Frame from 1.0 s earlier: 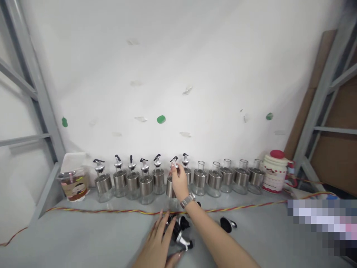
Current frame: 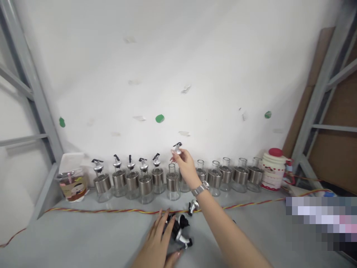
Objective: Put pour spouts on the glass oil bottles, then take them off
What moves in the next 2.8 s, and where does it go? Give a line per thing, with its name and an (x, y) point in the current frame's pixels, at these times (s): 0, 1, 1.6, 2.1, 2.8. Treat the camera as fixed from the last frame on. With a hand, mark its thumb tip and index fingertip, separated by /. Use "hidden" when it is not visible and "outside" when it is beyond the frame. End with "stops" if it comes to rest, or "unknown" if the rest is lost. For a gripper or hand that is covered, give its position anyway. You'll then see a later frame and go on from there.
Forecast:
black and silver pour spout: (177, 149) (171, 207) stops
right hand: (174, 154)/(173, 152) (182, 160)/(188, 155) (179, 161)/(183, 160) (182, 163)/(182, 162) (182, 160)/(183, 157)

